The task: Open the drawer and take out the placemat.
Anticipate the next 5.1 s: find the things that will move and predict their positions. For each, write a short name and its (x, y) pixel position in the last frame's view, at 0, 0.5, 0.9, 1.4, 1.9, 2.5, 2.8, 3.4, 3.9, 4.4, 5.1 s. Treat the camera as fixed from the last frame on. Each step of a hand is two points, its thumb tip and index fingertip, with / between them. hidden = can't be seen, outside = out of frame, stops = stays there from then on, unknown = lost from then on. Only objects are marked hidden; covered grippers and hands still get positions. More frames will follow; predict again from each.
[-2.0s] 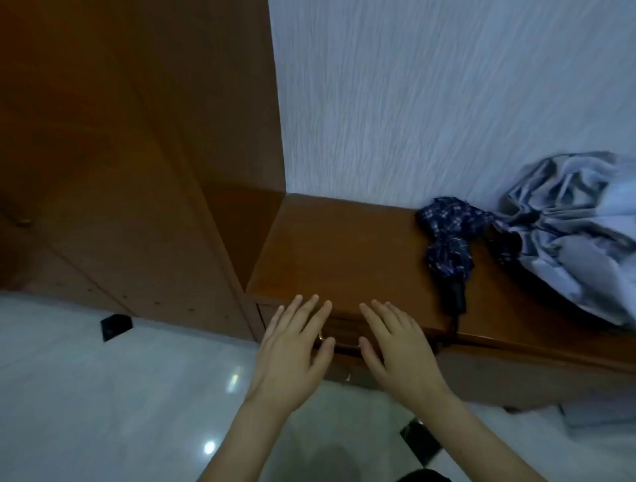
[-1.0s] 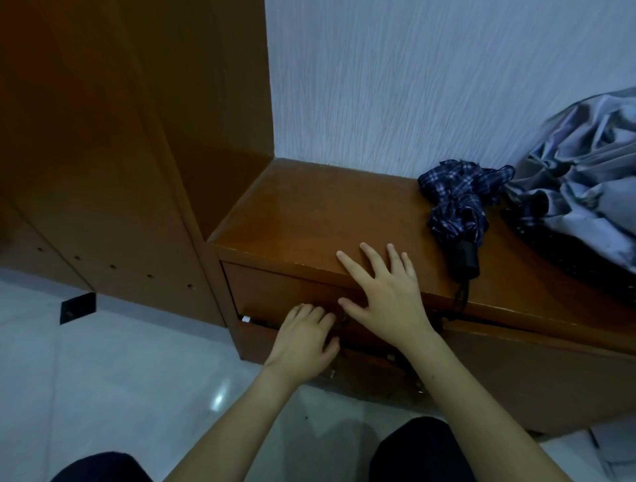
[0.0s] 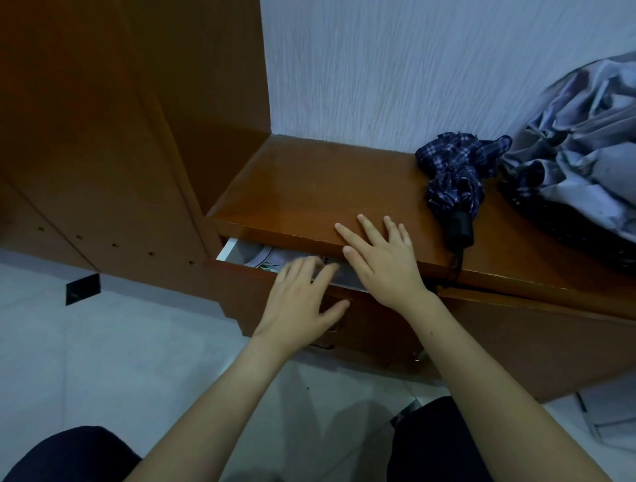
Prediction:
wooden drawer with white interior: (310, 298) (310, 313) (310, 335) (298, 361) (289, 383) (303, 371) stops
white floral "Beautiful" placemat: (283, 260) (283, 260) (283, 260) (283, 260) (283, 260) (283, 260) (299, 356) stops
stack of blue patterned placemats: hidden hidden hidden hidden hidden hidden hidden (317, 420) (293, 411) (297, 407) (295, 405)
left hand: (345, 299)/(333, 273) (347, 327)/(319, 324) (337, 356)/(302, 370) (328, 401)/(289, 420) (315, 440)/(276, 461) (294, 386)/(296, 363) (270, 420)/(295, 374) (274, 418)/(268, 387) (285, 381)/(270, 382) (281, 403)/(286, 382) (276, 402)/(277, 389)
right hand: (346, 244)/(340, 220) (344, 264)/(337, 222) (345, 262)/(339, 222) (346, 260)/(338, 223) (346, 263)/(337, 225) (308, 314)/(295, 281) (295, 428)/(279, 376) (303, 365)/(316, 389) (292, 435)/(297, 405) (299, 404)/(290, 403) (297, 413)/(291, 405)

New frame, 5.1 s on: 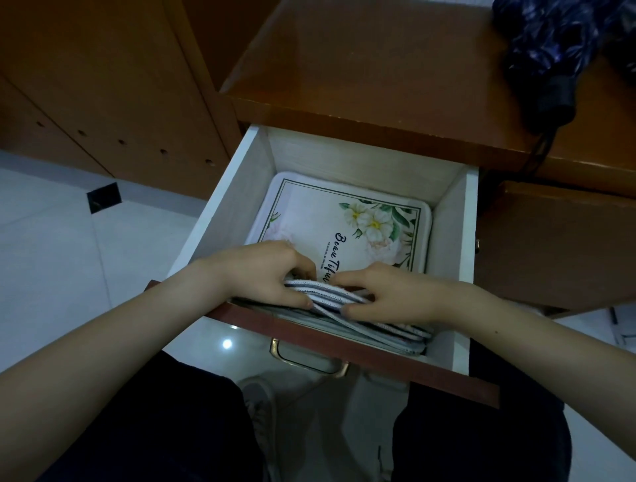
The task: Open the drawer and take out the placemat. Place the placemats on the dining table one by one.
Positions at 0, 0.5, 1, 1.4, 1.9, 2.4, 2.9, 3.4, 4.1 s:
white floral "Beautiful" placemat: (338, 252) (336, 251) (334, 237) (337, 193) (352, 73) (335, 75) (333, 72) outside hidden
stack of blue patterned placemats: (333, 304) (330, 300) (332, 297) (326, 288) (320, 245) (317, 262) (322, 262) hidden hidden
left hand: (312, 300)/(313, 289) (316, 297)/(306, 292) (308, 305)/(310, 296) (305, 287)/(321, 283) (261, 180)/(256, 177) (247, 196)/(255, 174) (244, 207)/(254, 186) (167, 176)/(209, 124) unknown
right hand: (336, 311)/(331, 303) (347, 325)/(341, 303) (346, 307)/(336, 299) (350, 294)/(322, 275) (395, 248)/(351, 189) (392, 282)/(352, 217) (419, 189)/(403, 210) (485, 279)/(436, 212) unknown

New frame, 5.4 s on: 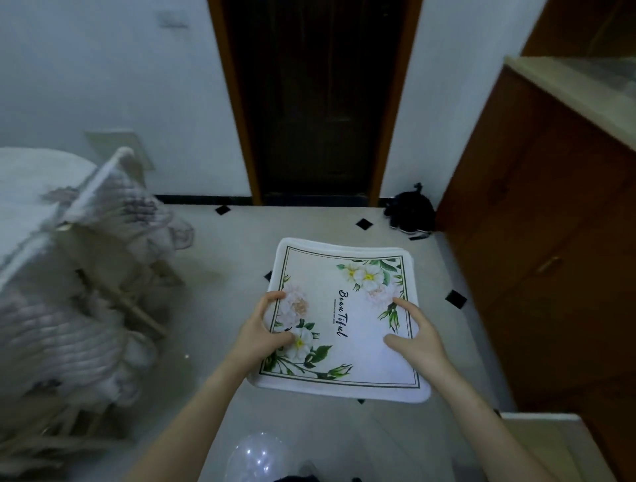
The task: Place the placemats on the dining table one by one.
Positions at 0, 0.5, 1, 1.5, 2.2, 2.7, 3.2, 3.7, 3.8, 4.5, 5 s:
white floral "Beautiful" placemat: (342, 318) (253, 263) (225, 184) (190, 146) (168, 99) (143, 90) (74, 96) (14, 113) (5, 117) (22, 137) (40, 150)
left hand: (295, 338)/(289, 298) (213, 288)/(199, 260) (198, 204)/(180, 185) (168, 161)/(151, 146) (147, 108)/(136, 97) (132, 101)/(117, 93) (68, 105)/(50, 103) (21, 126)/outside (18, 128)/outside (51, 137)/(40, 139) (72, 150)/(63, 154)
right hand: (387, 339)/(391, 300) (295, 268)/(291, 239) (259, 185)/(251, 166) (219, 147)/(212, 133) (193, 102)/(187, 89) (165, 88)/(153, 79) (94, 92)/(78, 86) (24, 105)/(3, 103) (12, 109)/outside (5, 134)/outside (23, 145)/(7, 151)

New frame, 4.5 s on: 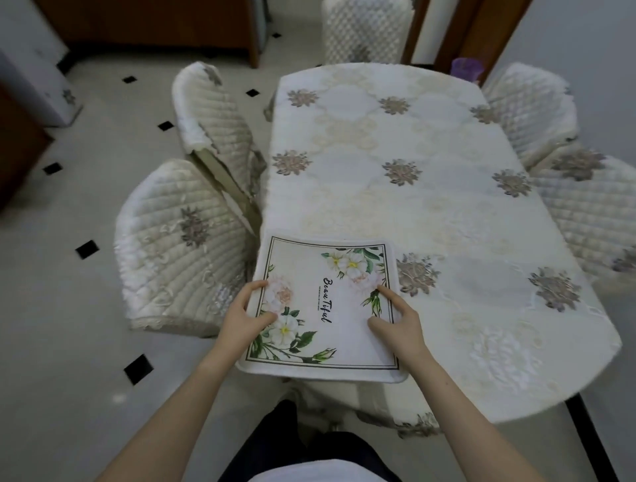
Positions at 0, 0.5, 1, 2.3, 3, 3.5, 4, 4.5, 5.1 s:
white floral "Beautiful" placemat: (325, 306) (315, 319) (315, 321) (319, 329) (333, 336) (267, 307) (19, 359) outside outside
left hand: (274, 316)/(270, 285) (267, 337)/(263, 306) (271, 339)/(255, 304) (266, 344)/(272, 311) (278, 347)/(287, 316) (202, 337)/(190, 304) outside outside outside
right hand: (374, 321)/(376, 287) (359, 333)/(362, 301) (357, 339)/(370, 304) (370, 342)/(371, 314) (389, 352)/(380, 323) (338, 306)/(327, 269) (124, 330)/(97, 296) outside outside

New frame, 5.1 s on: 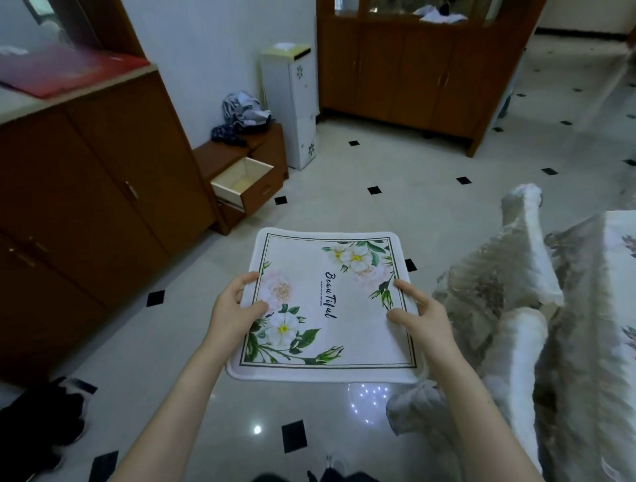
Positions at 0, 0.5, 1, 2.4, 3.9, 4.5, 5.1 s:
white floral "Beautiful" placemat: (328, 300) (360, 210) (410, 159) (565, 112) outside outside outside
left hand: (267, 303)/(261, 273) (319, 201)/(320, 183) (378, 142)/(384, 133) (548, 95)/(562, 89) outside outside outside
right hand: (391, 316)/(393, 282) (404, 220)/(409, 201) (443, 170)/(454, 156) (578, 118)/(597, 114) outside outside outside

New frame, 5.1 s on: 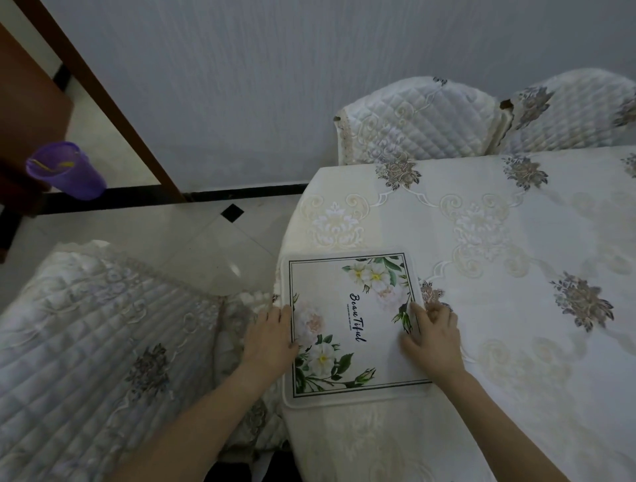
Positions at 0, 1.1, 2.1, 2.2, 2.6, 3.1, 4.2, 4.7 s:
left hand: (297, 337)/(288, 303) (312, 294)/(300, 267) (306, 352)/(300, 322) (307, 343)/(307, 321) (317, 396)/(324, 365) outside unknown
right hand: (407, 333)/(412, 311) (386, 274)/(396, 250) (403, 333)/(409, 306) (405, 334)/(412, 310) (413, 440)/(424, 403) outside unknown

